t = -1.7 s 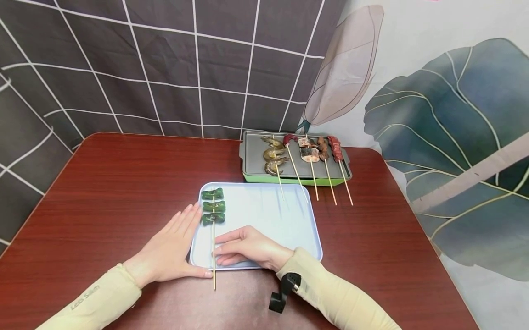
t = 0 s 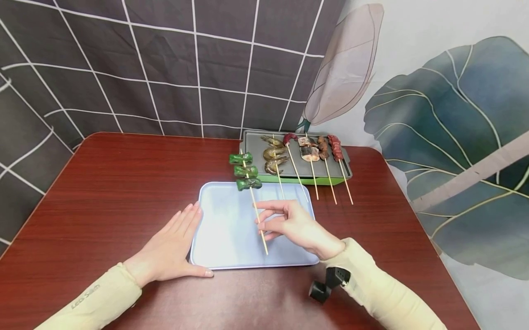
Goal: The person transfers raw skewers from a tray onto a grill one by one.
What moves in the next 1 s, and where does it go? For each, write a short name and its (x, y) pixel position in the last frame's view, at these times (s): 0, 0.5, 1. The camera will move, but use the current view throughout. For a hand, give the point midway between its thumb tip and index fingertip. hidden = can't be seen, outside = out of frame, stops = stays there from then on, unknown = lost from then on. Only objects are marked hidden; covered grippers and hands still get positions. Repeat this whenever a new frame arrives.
green pepper skewer: (249, 183) (262, 154) hidden
right hand: (260, 217) (271, 182) unknown

